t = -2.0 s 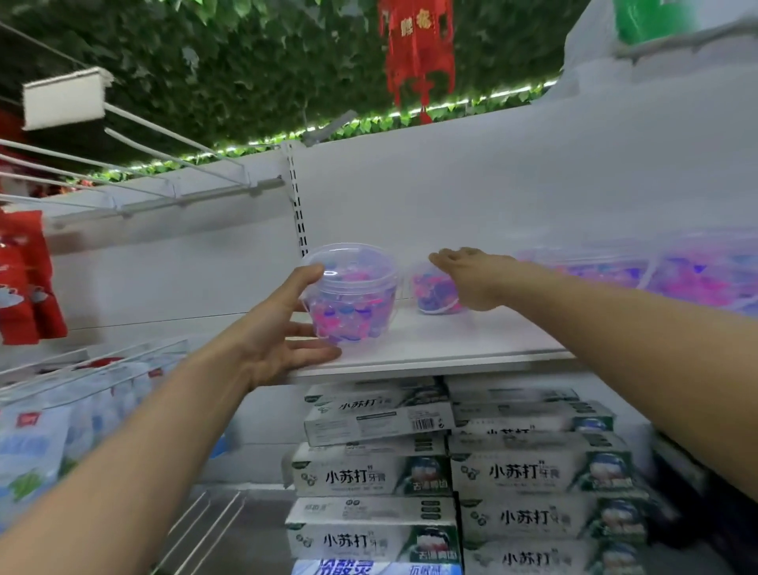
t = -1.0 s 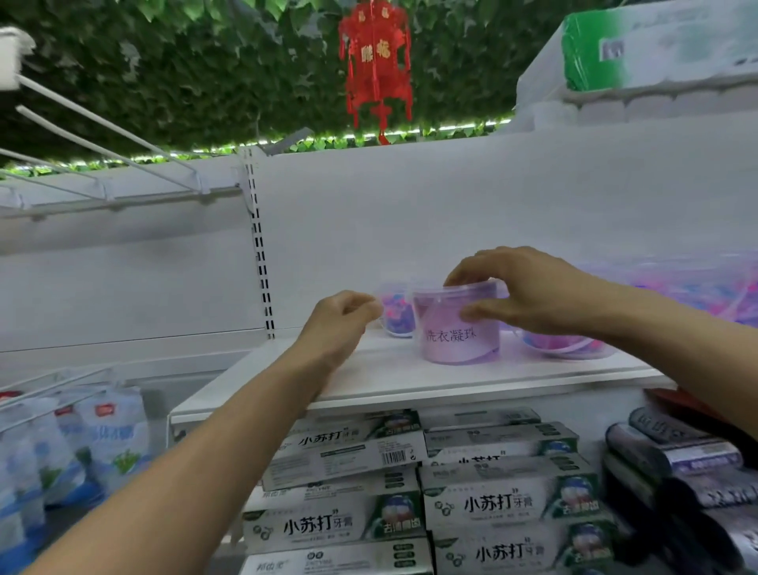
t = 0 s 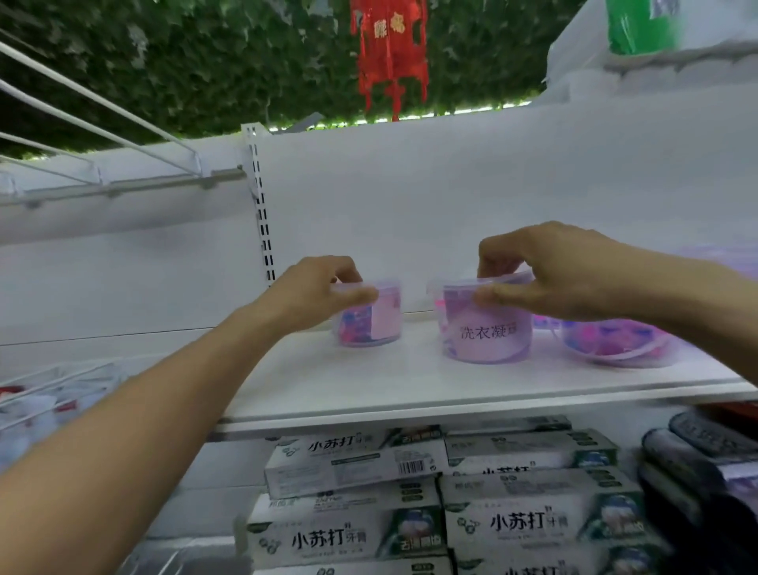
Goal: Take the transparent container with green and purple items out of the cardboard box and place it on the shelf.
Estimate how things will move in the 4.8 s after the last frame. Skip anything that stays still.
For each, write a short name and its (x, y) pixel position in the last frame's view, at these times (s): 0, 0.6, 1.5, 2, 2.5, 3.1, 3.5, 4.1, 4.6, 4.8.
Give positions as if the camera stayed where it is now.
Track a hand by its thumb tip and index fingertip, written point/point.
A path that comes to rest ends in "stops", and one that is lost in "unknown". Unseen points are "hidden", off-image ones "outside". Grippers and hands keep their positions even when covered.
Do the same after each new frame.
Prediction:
clear tub of pink and blue laundry pods: (486, 320) (431, 323) (352, 331) (363, 332) stops
clear tub of pink and blue laundry pods: (547, 313) (547, 313) (547, 313) (534, 297) (483, 305) (451, 306) (437, 303) stops
clear tub of pink and blue laundry pods: (618, 327) (618, 327) (618, 327) (618, 327) (618, 327) (618, 327) (618, 327) (611, 317) (591, 320) (531, 327)
left hand: (371, 288)/(363, 290) (345, 296)/(338, 291) (361, 230)/(379, 257) (408, 267)/(380, 291) (407, 270)/(384, 293) (399, 272)/(385, 297) (402, 274)/(395, 267) (403, 320)/(384, 283) (387, 319)/(371, 292) (386, 314)/(371, 287)
right hand: (472, 292)/(487, 289) (449, 307)/(427, 291) (377, 279)/(354, 271) (540, 288)/(544, 265) (504, 298)/(485, 283) (453, 288)/(437, 275) (449, 291)/(429, 272) (558, 324)/(533, 248) (581, 320)/(568, 279) (507, 223)/(529, 243)

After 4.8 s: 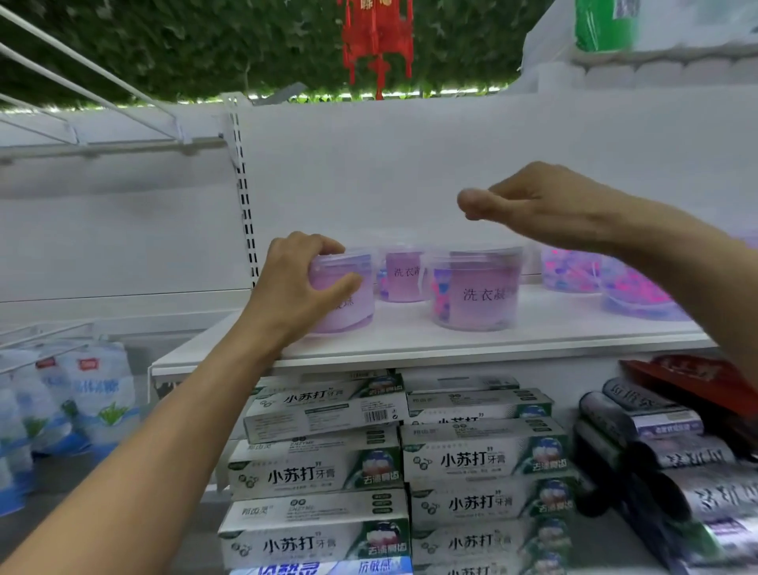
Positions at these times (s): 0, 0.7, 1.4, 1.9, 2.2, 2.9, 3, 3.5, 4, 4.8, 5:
clear tub of pink and blue laundry pods: (476, 289) (429, 288) stops
clear tub of pink and blue laundry pods: (572, 266) (572, 266) (572, 266) (582, 261) (565, 263) (531, 265) (531, 266) (514, 267) (499, 263) (513, 260) (513, 261)
clear tub of pink and blue laundry pods: hidden hidden hidden hidden hidden hidden hidden hidden hidden (638, 246) (591, 254)
left hand: (356, 277)/(344, 254) (344, 278)/(344, 254) (370, 240)/(353, 253) (455, 231)/(423, 259) (462, 211)/(437, 240) (458, 232)/(423, 258) (457, 235)/(423, 259) (455, 240)/(435, 255) (455, 238)/(439, 253) (516, 249)/(512, 247) (517, 247)/(509, 246)
right hand: (455, 198)/(483, 220) (420, 280)/(411, 245) (438, 273)/(427, 245) (569, 221)/(590, 223) (554, 199)/(554, 221) (562, 247)/(512, 242) (560, 248)/(515, 241) (526, 259)/(493, 240) (494, 241)/(478, 226) (659, 237)/(638, 235) (610, 241)/(586, 238)

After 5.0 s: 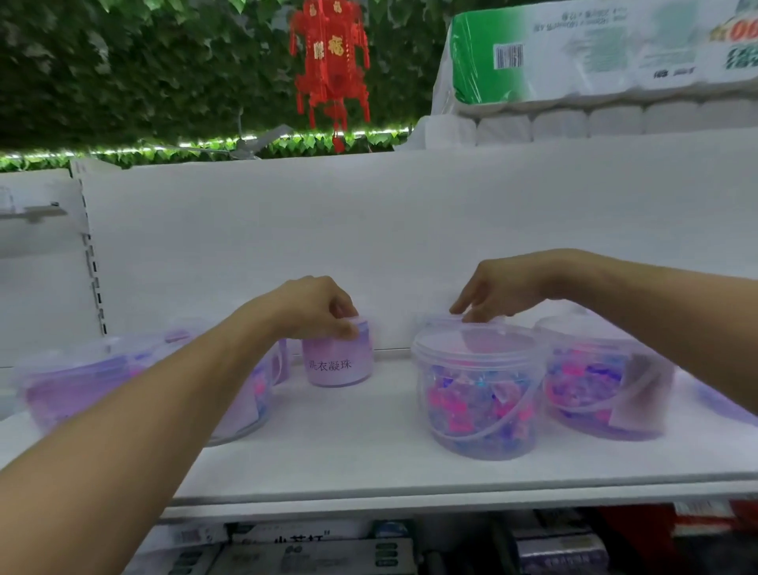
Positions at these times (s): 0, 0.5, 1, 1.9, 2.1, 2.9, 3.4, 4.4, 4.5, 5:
clear tub of pink and blue laundry pods: (223, 394) (223, 394) (223, 394) (223, 394) (223, 394) (223, 394) (223, 394) (216, 391) (215, 391) (206, 389)
clear tub of pink and blue laundry pods: (478, 390) (478, 390) (478, 390) (478, 390) (478, 390) (456, 390) (374, 393) (333, 382) stops
clear tub of pink and blue laundry pods: (450, 338) (413, 348) (411, 347) (406, 348) (406, 348) (411, 372) (416, 398) stops
left hand: (355, 331)/(355, 327) (353, 330)/(356, 324) (348, 328)/(357, 319) (347, 327)/(356, 313) (347, 326)/(354, 319) (440, 381)/(432, 338) (334, 381)/(350, 324) (204, 374)/(228, 348) (216, 379)/(229, 349) (368, 384)/(362, 325)
right hand: (465, 325)/(450, 316) (433, 332)/(409, 317) (446, 336)/(430, 324) (415, 339)/(408, 316) (404, 326)/(417, 329) (463, 295)/(474, 335) (381, 366)/(356, 351) (303, 375)/(312, 334) (308, 382)/(315, 325) (641, 372)/(592, 296)

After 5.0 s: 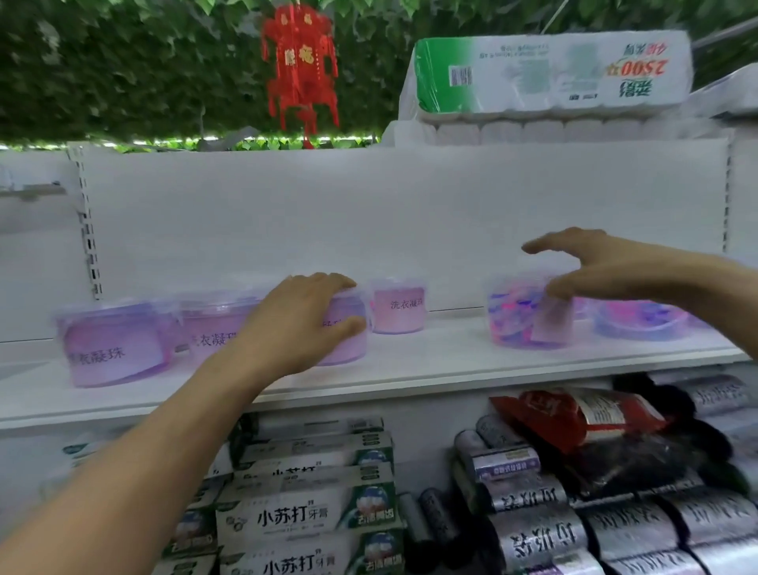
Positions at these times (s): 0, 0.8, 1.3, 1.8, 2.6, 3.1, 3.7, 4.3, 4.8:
clear tub of pink and blue laundry pods: (531, 311) (447, 317) (423, 318) stops
clear tub of pink and blue laundry pods: hidden (565, 292) (565, 292) (565, 292) (519, 299) (503, 300) (485, 299) (495, 297) (495, 297)
clear tub of pink and blue laundry pods: (640, 308) (640, 308) (640, 308) (640, 308) (640, 308) (640, 308) (640, 308) (640, 308) (621, 305)
left hand: (362, 312)/(354, 273) (353, 292)/(355, 288) (374, 291)/(364, 286) (460, 267)/(430, 289) (473, 272)/(431, 279) (466, 272)/(432, 275) (461, 272)/(431, 275) (476, 223)/(452, 232) (496, 306)/(451, 286)
right hand: (549, 296)/(519, 250) (437, 306)/(433, 291) (413, 305)/(406, 273) (566, 244)/(564, 238) (531, 291)/(517, 276) (508, 293)/(502, 278) (485, 296)/(462, 281) (507, 284)/(491, 260) (652, 313)/(614, 265)

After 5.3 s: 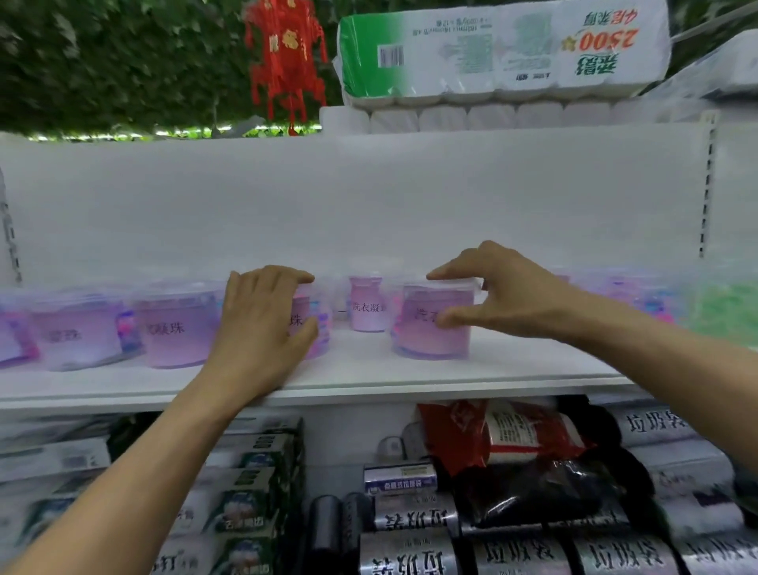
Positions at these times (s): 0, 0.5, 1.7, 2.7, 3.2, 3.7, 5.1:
clear tub of pink and blue laundry pods: (432, 318) (388, 317) (386, 319) (386, 319) (386, 318) (388, 319) (395, 313)
clear tub of pink and blue laundry pods: hidden (544, 298) (549, 294) (468, 299) (468, 299) (468, 299) hidden
clear tub of pink and blue laundry pods: (634, 306) (634, 306) (634, 306) (634, 306) (566, 310) (520, 314) (497, 315)
left hand: (315, 319)/(307, 284) (309, 317)/(310, 279) (443, 271)/(408, 275) (430, 211)/(436, 214) (408, 275)/(414, 277) (410, 276)/(415, 277) (557, 252)/(513, 274)
right hand: (438, 315)/(422, 272) (380, 313)/(373, 271) (540, 259)/(548, 278) (550, 273)/(524, 233) (578, 235)/(556, 231) (526, 280)/(510, 253) (661, 256)/(659, 248)

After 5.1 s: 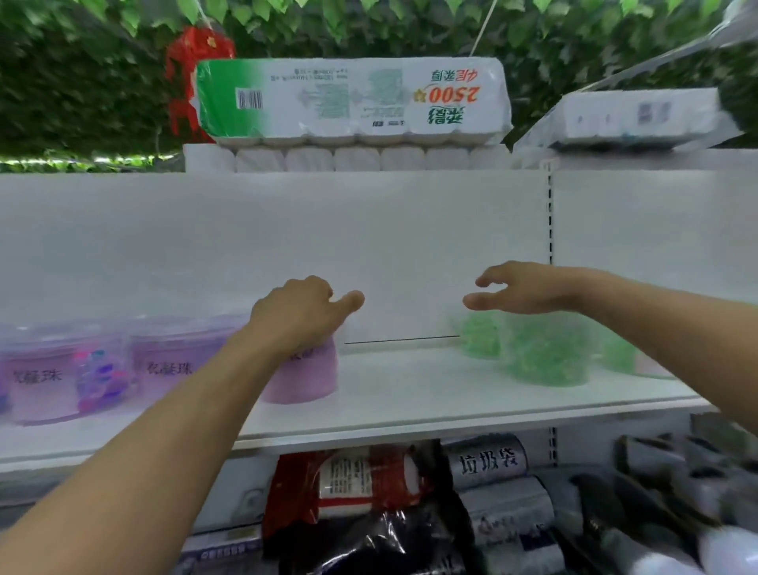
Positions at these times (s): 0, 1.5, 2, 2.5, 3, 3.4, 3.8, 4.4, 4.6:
clear tub of green pods with purple label: (486, 330) (378, 337) (402, 346) (402, 346) (402, 346) (402, 346) (402, 346) (402, 346) hidden
clear tub of green pods with purple label: (547, 345) (547, 345) (547, 346) (455, 353) (452, 352) (452, 352) (424, 356) (415, 352) (396, 354)
left hand: (360, 295)/(328, 316) (346, 314)/(324, 322) (343, 342)/(326, 320) (340, 344)/(325, 320) (393, 327)/(402, 276) (441, 334)/(439, 315) (362, 326)/(403, 311) (340, 351)/(320, 319) (316, 353)/(318, 319)
right hand: (462, 297)/(480, 287) (374, 325)/(364, 299) (521, 343)/(515, 291) (498, 343)/(450, 312) (483, 293)/(467, 289) (517, 321)/(477, 281) (487, 344)/(454, 303) (438, 335)/(427, 317) (410, 336)/(404, 312)

